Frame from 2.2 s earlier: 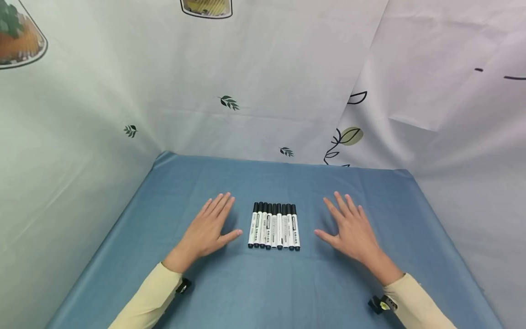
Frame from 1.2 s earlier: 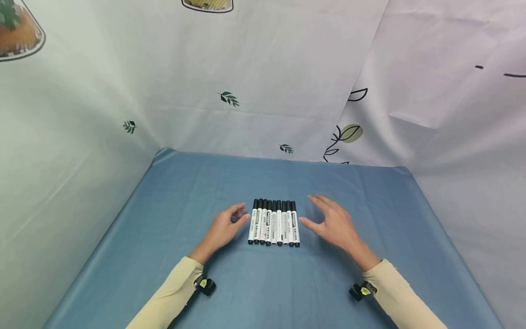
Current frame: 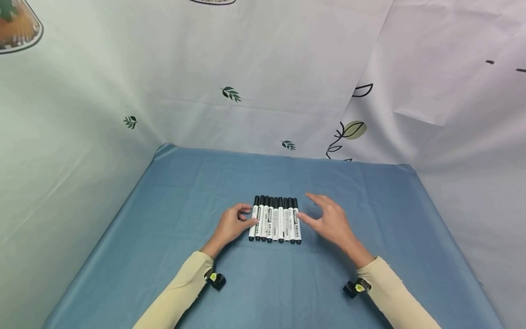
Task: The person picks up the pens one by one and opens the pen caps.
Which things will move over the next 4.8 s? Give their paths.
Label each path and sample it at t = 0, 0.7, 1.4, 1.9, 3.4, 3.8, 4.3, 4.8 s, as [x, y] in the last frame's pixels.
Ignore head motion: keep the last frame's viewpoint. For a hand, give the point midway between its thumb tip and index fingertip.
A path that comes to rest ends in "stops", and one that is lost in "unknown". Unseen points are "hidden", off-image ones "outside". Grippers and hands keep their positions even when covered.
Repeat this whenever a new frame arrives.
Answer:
white marker pen: [254, 221] [253, 220] [245, 215] [253, 215] [260, 237] stops
black marker cap: [256, 200] [255, 200] [254, 194] [271, 204] [286, 232] stops
left hand: [250, 215] [248, 219] [241, 214] [248, 218] [259, 241] [260, 245] stops
right hand: [299, 206] [299, 206] [299, 204] [298, 198] [283, 237] stops

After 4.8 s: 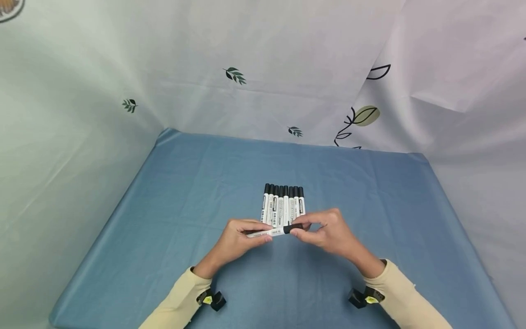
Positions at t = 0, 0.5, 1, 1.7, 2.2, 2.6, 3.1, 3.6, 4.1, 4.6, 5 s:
white marker pen: [266, 233] [266, 234] [266, 230] [255, 219] [233, 199] [204, 175] [181, 161] [174, 159] [174, 164] [174, 167] [175, 168]
black marker cap: [293, 228] [293, 230] [307, 219] [324, 203] [336, 197] [339, 200] [339, 206] [340, 209] stops
left hand: [268, 237] [266, 238] [261, 234] [250, 223] [227, 199] [198, 175] [176, 159] [166, 156] [165, 161] stops
right hand: [289, 233] [289, 235] [304, 224] [322, 207] [335, 200] [339, 203] [338, 209] [339, 213] stops

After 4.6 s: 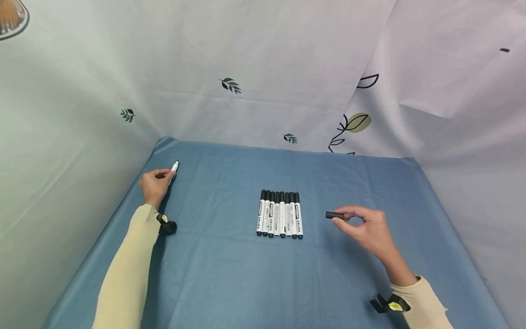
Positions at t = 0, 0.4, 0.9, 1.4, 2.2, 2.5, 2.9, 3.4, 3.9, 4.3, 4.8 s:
black marker cap: [334, 215] [336, 214] [337, 209] [349, 193] [376, 171] [378, 172] [372, 176] stops
left hand: [164, 171] [163, 172] [159, 167] [184, 177] [202, 194] [202, 196] [202, 197] [203, 197] [207, 197] [215, 195] [222, 198]
right hand: [334, 219] [335, 218] [337, 212] [350, 197] [378, 171] [379, 173] [376, 178] [372, 181] [376, 179] [367, 177] [343, 196]

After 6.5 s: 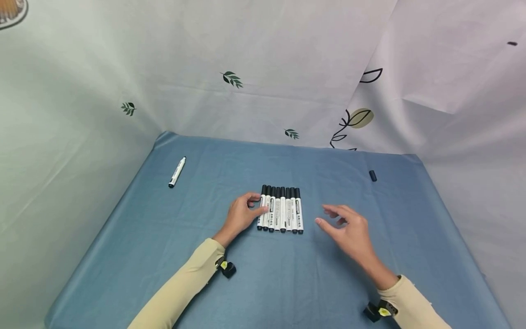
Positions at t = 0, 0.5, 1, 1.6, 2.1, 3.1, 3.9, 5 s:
white marker pen: [261, 210] [260, 210] [256, 209] [254, 203] [259, 214] [266, 231] stops
black marker cap: [264, 189] [263, 190] [264, 189] [266, 184] [277, 199] [295, 225] [293, 228] [303, 222]
left hand: [260, 203] [257, 205] [251, 204] [251, 202] [258, 215] [270, 235] stops
right hand: [318, 216] [320, 215] [321, 215] [321, 212] [319, 206] [288, 228] [288, 233] [298, 227]

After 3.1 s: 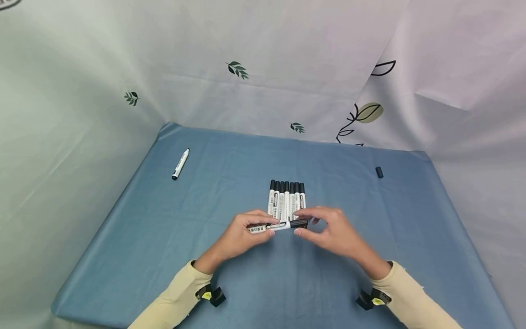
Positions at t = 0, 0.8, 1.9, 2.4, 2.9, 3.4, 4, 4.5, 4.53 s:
white marker pen: [270, 228] [269, 229] [270, 229] [271, 228] [263, 215] [225, 180] [196, 163] [190, 158] [190, 158]
black marker cap: [299, 223] [297, 226] [309, 220] [324, 211] [332, 209] [336, 210] [337, 212] stops
left hand: [273, 231] [273, 233] [270, 233] [269, 231] [259, 217] [221, 179] [189, 161] [181, 158] [181, 158]
right hand: [292, 225] [292, 230] [302, 225] [320, 216] [329, 213] [333, 213] [334, 216] stops

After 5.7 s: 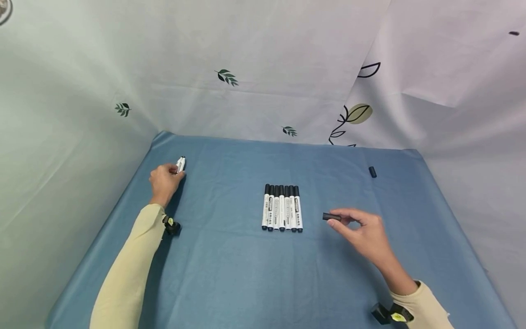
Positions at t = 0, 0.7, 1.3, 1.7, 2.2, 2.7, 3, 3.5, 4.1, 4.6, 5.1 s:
black marker cap: [332, 217] [332, 218] [334, 212] [344, 197] [373, 171] [385, 164] [382, 166] [377, 168] stops
left hand: [173, 170] [172, 172] [170, 167] [185, 173] [202, 194] [209, 204] [210, 206] [211, 208] [211, 208] [215, 203] [219, 201]
right hand: [328, 220] [329, 220] [332, 215] [344, 200] [374, 172] [388, 165] [386, 167] [382, 169] [382, 170] [386, 168] [367, 177]

